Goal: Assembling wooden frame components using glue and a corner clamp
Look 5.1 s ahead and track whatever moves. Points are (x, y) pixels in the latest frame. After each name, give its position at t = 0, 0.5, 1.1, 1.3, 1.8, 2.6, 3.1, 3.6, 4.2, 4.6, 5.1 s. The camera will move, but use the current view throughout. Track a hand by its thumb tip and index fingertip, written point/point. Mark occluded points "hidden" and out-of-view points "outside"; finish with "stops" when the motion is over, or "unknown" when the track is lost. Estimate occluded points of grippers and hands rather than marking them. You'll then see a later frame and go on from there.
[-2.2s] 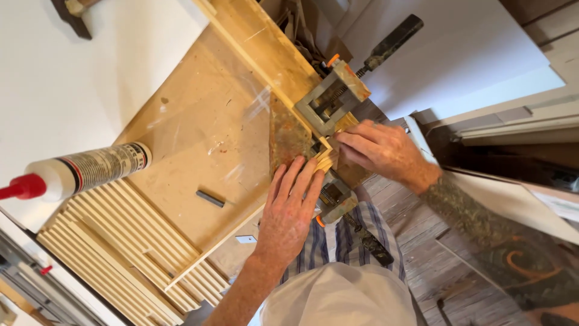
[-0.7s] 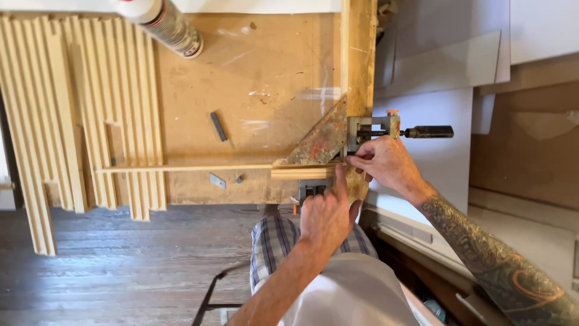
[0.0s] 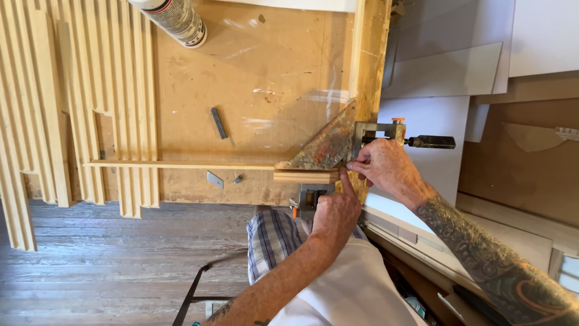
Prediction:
small block of brad nails: (239, 178) (239, 178) (239, 178) (239, 178) (239, 178) (270, 220) (293, 251) (272, 308) (239, 325) (221, 316) (220, 323)
left hand: (356, 202)/(343, 171) (362, 203)/(346, 172) (333, 259)/(325, 254) (337, 256)/(321, 261) (330, 254)/(330, 264) (247, 186)/(237, 176) (290, 261)/(288, 250) (265, 319)/(268, 309) outside outside outside
right hand: (350, 168)/(356, 172) (384, 190)/(386, 192) (415, 150)/(433, 147) (414, 150)/(430, 142) (416, 154)/(439, 159) (428, 178)/(423, 170) (299, 290)/(291, 270) outside outside outside outside

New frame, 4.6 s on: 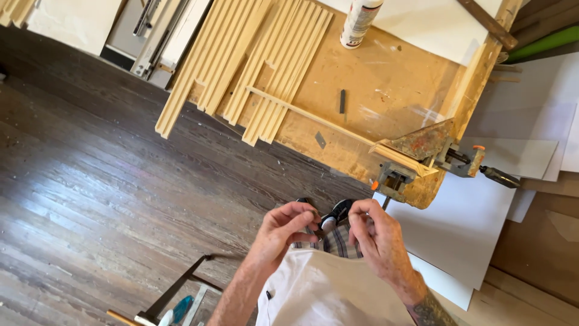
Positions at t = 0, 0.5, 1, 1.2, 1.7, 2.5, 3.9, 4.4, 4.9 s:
wooden-handled hammer: (474, 9) (474, 9) (474, 9) (474, 9) (474, 9) hidden hidden outside (475, 214)
small block of brad nails: (316, 216) (319, 216) (339, 213) (351, 211) (352, 184) (352, 153) stops
left hand: (312, 216)/(316, 212) (312, 215)/(314, 215) (343, 214)/(343, 217) (352, 210)/(355, 214) (351, 183)/(351, 177) (420, 169)/(420, 166) (429, 164)/(429, 166) (425, 169)/(425, 169) (421, 170)/(423, 168)
right hand: (353, 216)/(353, 220) (328, 223)/(324, 211) (348, 219)/(343, 210) (359, 214)/(357, 207) (412, 205)/(413, 204) (449, 168)/(446, 163) (476, 33)/(497, 15) outside/(573, 116) (472, 260)/(472, 244)

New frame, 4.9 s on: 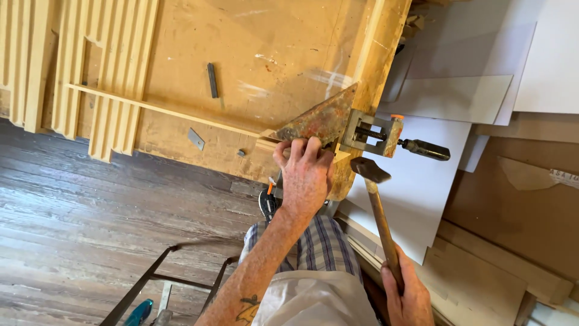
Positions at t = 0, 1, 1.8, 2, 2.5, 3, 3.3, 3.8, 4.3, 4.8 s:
wooden-handled hammer: (381, 222) (377, 218) (375, 221) (376, 220) (375, 221) (375, 221) (367, 220) (371, 221) (393, 240) (397, 270)
left hand: (325, 164)/(325, 162) (323, 167)/(327, 160) (322, 167)/(326, 162) (323, 167)/(326, 161) (321, 167)/(327, 161) (326, 165)/(327, 161) (321, 166)/(326, 162) (326, 163)/(327, 162) (330, 166)/(324, 155) (333, 165)/(332, 113)
right hand: (386, 268)/(391, 242) (377, 260)/(382, 232) (378, 261)/(383, 233) (379, 261)/(382, 232) (377, 261)/(382, 233) (377, 261)/(381, 232) (372, 258)/(378, 229) (373, 259)/(378, 232) (389, 275)/(394, 246) (384, 289)/(382, 268)

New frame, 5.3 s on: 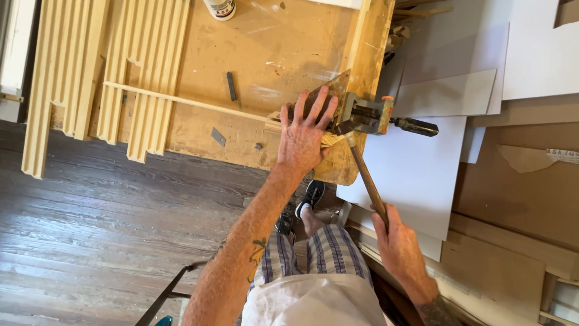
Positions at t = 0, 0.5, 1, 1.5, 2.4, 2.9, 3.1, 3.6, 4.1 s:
wooden-handled hammer: (366, 177) (399, 174) (403, 186) (371, 183) (415, 154) outside outside outside outside
black clamp screw handle: (417, 127) (417, 127) (417, 127) (417, 127) (417, 127) (417, 127) (417, 127) (404, 120) (403, 132)
left hand: (332, 153)/(335, 98) (330, 152)/(335, 99) (331, 152)/(335, 99) (331, 151)/(336, 98) (339, 148)/(337, 99) (328, 142)/(338, 94) (336, 153)/(329, 103) (311, 202)/(303, 217) (309, 206)/(303, 222)
right hand: (379, 218)/(375, 210) (394, 223)/(389, 213) (390, 224)/(389, 220) (380, 221)/(379, 220) (417, 206)/(407, 197) (408, 4)/outside outside (390, 139)/(411, 136) (396, 128)/(405, 130)

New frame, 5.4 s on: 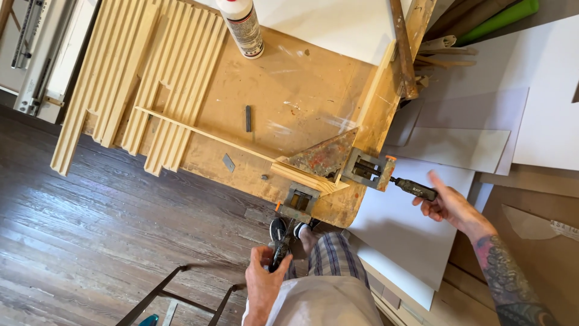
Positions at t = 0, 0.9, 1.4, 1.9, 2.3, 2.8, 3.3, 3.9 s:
paint-stained triangular block: (324, 156) (324, 156) (330, 153) (334, 152) (306, 123) (298, 126) stops
long wooden frame strip: (233, 145) (233, 145) (233, 145) (233, 145) (233, 145) (240, 143) (166, 226) outside
shorter wooden frame strip: (366, 107) (366, 107) (366, 107) (366, 107) (366, 107) (368, 111) (373, 130) outside
left hand: (290, 257)/(275, 252) (290, 238)/(271, 223) (331, 177)/(323, 141) (326, 177)/(323, 140) (303, 149)/(297, 114) (318, 165)/(307, 148) (268, 199)/(271, 165) outside
right hand: (433, 171)/(413, 203) (439, 179)/(417, 196) (421, 201)/(425, 195) (420, 203)/(422, 201) (429, 173)/(426, 173) (355, 131)/(367, 124) (375, 105)/(362, 116) outside

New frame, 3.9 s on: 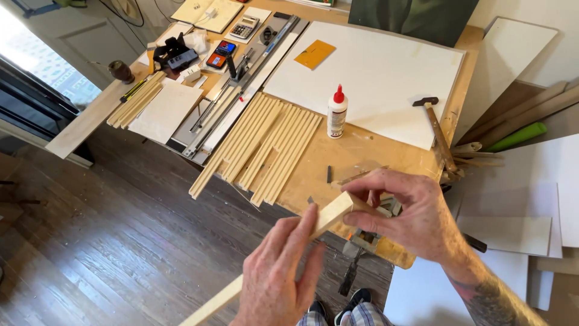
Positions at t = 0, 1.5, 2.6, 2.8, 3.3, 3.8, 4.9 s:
long wooden frame strip: (258, 272) (222, 319) outside outside outside outside outside
shorter wooden frame strip: (366, 206) (340, 281) (322, 303) outside outside outside (294, 281)
left hand: (319, 240)/(313, 203) (289, 301)/(288, 270) outside outside outside outside/(272, 325) outside
right hand: (346, 221)/(345, 190) (350, 310)/(335, 239) outside/(318, 314) outside outside outside/(341, 317) outside/(277, 271)

